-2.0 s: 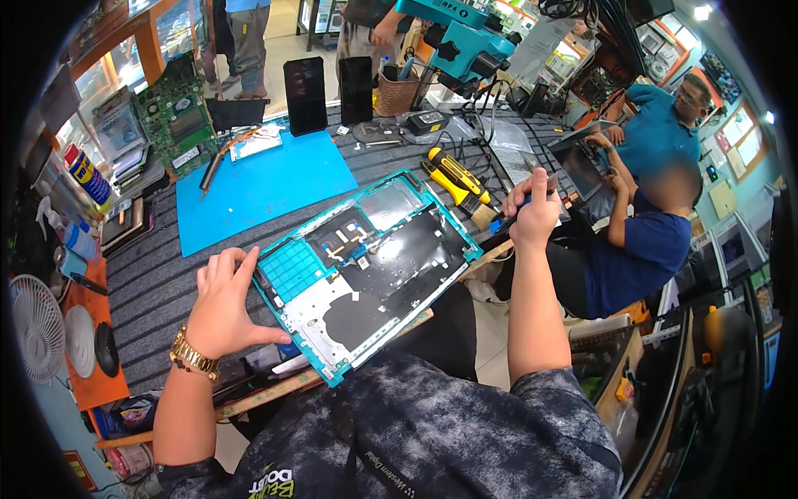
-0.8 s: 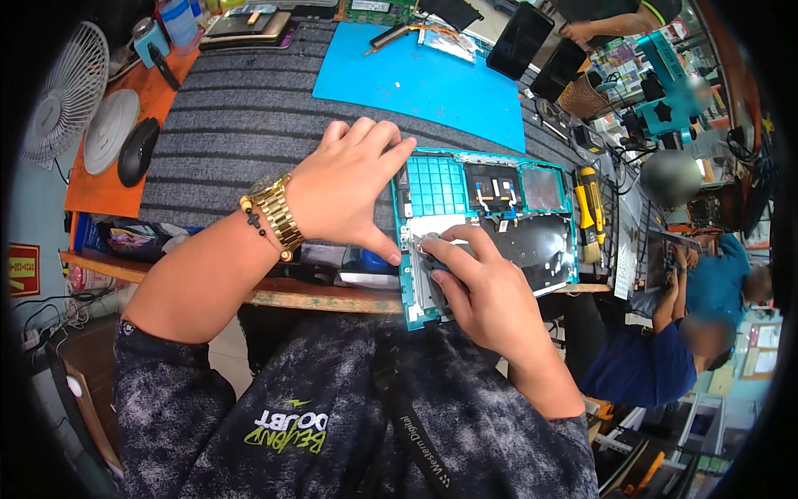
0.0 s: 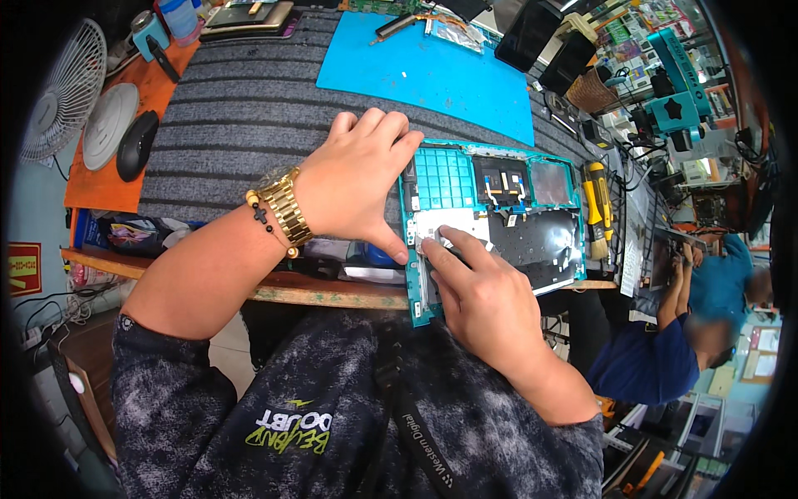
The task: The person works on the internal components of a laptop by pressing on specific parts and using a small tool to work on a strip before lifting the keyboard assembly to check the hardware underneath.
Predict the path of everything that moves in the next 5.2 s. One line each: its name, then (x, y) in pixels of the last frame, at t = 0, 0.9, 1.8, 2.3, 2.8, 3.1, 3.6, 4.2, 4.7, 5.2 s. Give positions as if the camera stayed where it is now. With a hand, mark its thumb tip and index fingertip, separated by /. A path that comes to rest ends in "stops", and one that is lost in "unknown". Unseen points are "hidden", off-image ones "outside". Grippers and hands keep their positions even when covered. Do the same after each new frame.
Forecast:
right hand: (446, 281)/(433, 246) (446, 266)/(436, 242) (445, 276)/(435, 248) (448, 277)/(433, 244) (451, 279)/(438, 249) (446, 271)/(435, 243) (444, 273)/(433, 245) (442, 273)/(433, 248) (454, 265)/(439, 235) (445, 272)/(433, 246)

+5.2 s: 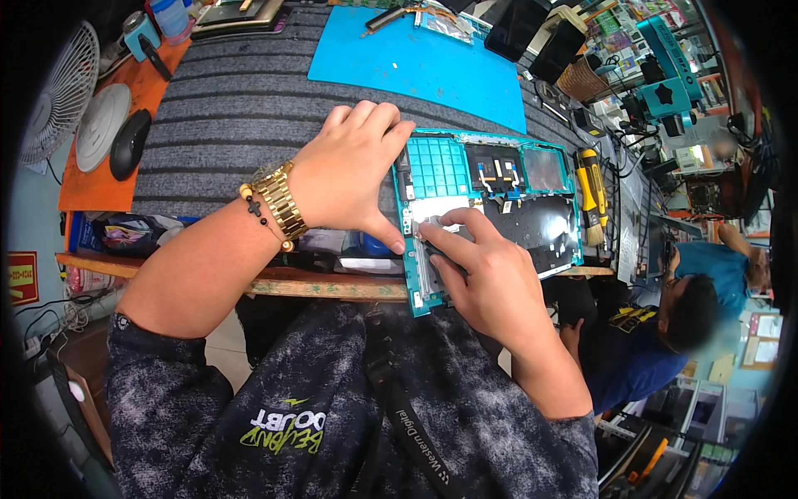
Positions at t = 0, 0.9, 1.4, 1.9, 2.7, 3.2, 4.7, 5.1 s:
small tool with black and blue handle: (450, 230) (453, 234) (442, 264) (453, 253) (442, 246) (446, 255) (460, 238) (453, 241)
right hand: (441, 259)/(429, 233) (448, 257)/(438, 229) (447, 281)/(431, 252) (446, 283)/(431, 253) (443, 273)/(431, 247) (448, 280)/(435, 253) (454, 269)/(437, 238) (446, 272)/(432, 246)

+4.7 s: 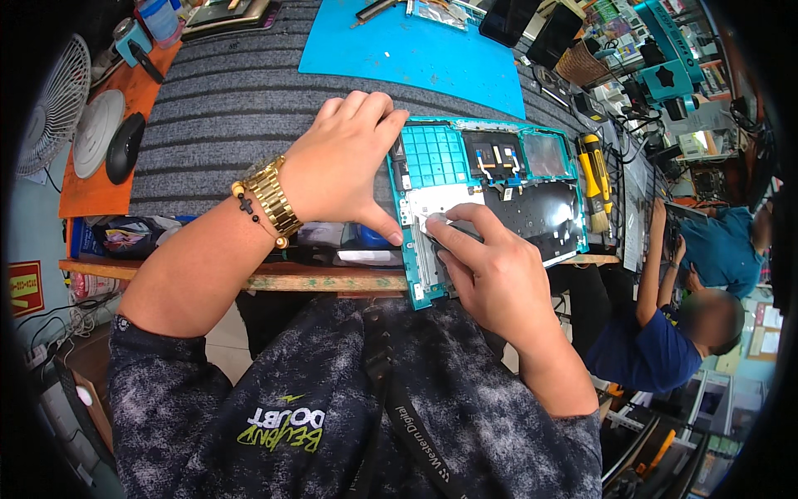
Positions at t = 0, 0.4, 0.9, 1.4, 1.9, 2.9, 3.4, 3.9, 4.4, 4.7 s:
small tool with black and blue handle: (459, 227) (451, 231) (446, 263) (453, 256) (452, 255) (449, 263) (454, 251) (451, 251) (451, 264) (451, 255)
right hand: (454, 259)/(435, 228) (445, 262)/(430, 236) (451, 282)/(433, 254) (451, 287)/(431, 257) (451, 287)/(429, 254) (450, 284)/(436, 256) (451, 277)/(433, 251) (450, 280)/(431, 252) (456, 284)/(437, 256) (450, 281)/(434, 255)

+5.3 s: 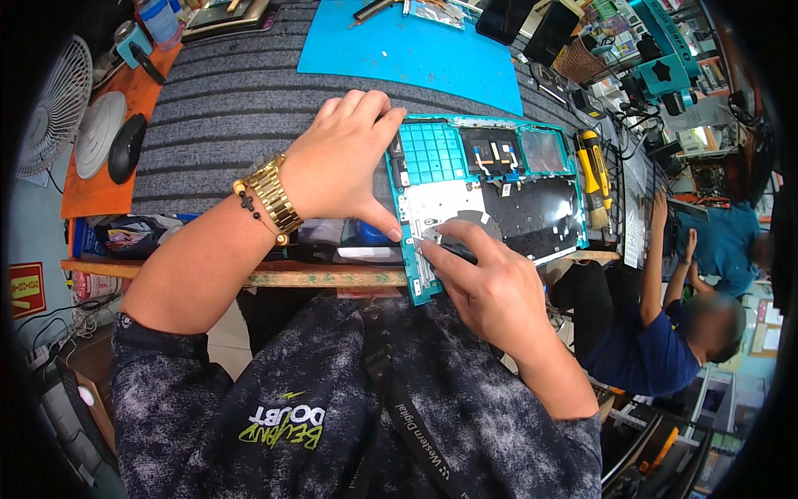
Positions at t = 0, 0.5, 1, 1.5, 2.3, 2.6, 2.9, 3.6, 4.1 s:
small tool with black and blue handle: (454, 247) (459, 243) (455, 236) (448, 250) (448, 250) (454, 248) (460, 243) (457, 267) (457, 266)
right hand: (451, 277)/(431, 248) (449, 269)/(433, 244) (450, 267)/(435, 242) (446, 273)/(431, 248) (446, 272)/(431, 249) (449, 274)/(431, 250) (453, 269)/(437, 243) (456, 291)/(435, 264) (451, 298)/(431, 266)

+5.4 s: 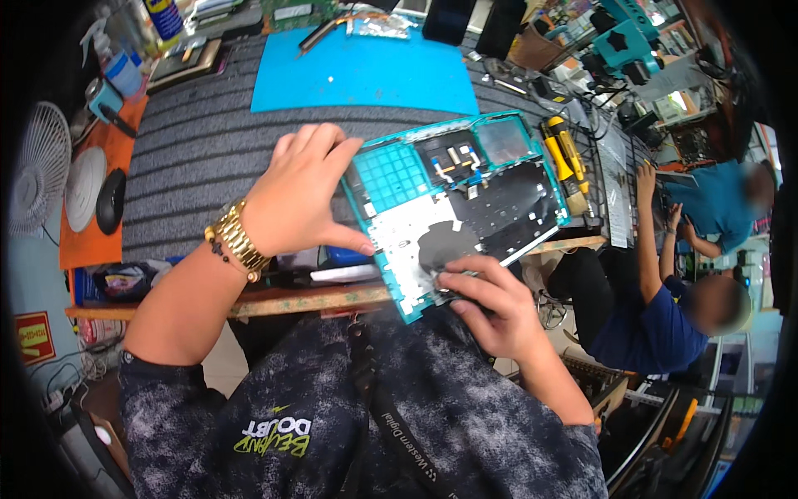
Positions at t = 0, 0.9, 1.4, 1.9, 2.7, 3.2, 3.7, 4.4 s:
teal laptop keyboard assembly: (451, 206) (436, 193) stops
small tool with black and blue handle: (456, 287) (412, 275) (406, 277) (405, 268) (413, 278) (415, 275) (414, 275) (397, 255)
left hand: (363, 250)/(361, 143) (353, 246)/(345, 123) stops
right hand: (457, 303)/(443, 279) (413, 291)/(396, 262) (407, 298)/(393, 274) (403, 290)/(390, 267) (409, 303)/(393, 277) (409, 302)/(391, 274) (403, 299)/(387, 273) (414, 277)/(400, 268)

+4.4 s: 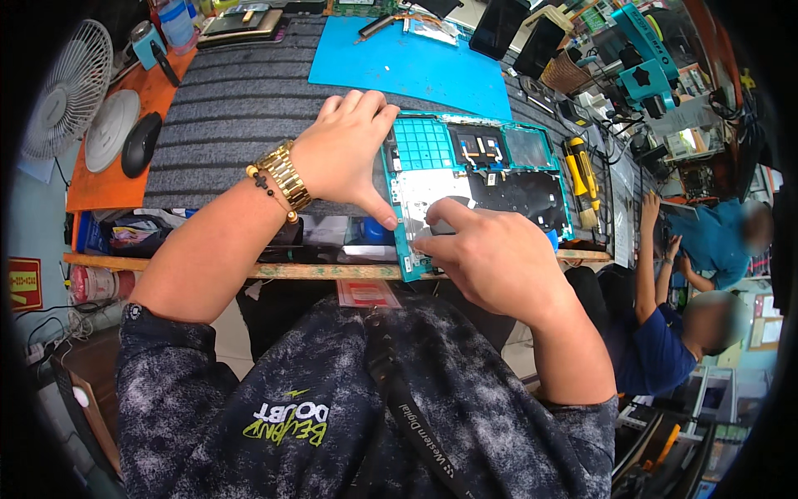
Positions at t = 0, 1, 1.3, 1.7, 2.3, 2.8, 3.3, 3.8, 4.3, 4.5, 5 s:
small tool with black and blue handle: (433, 237) (437, 249) (521, 223) (509, 201) (452, 249) (435, 253) (441, 258) (446, 269) stops
right hand: (447, 259)/(433, 250) (437, 269)/(425, 251) (445, 254)/(432, 248) (452, 247)/(432, 243) (439, 272)/(426, 249) (442, 262)/(428, 244) (446, 272)/(433, 251) (447, 285)/(435, 258) (440, 291)/(428, 267) stops

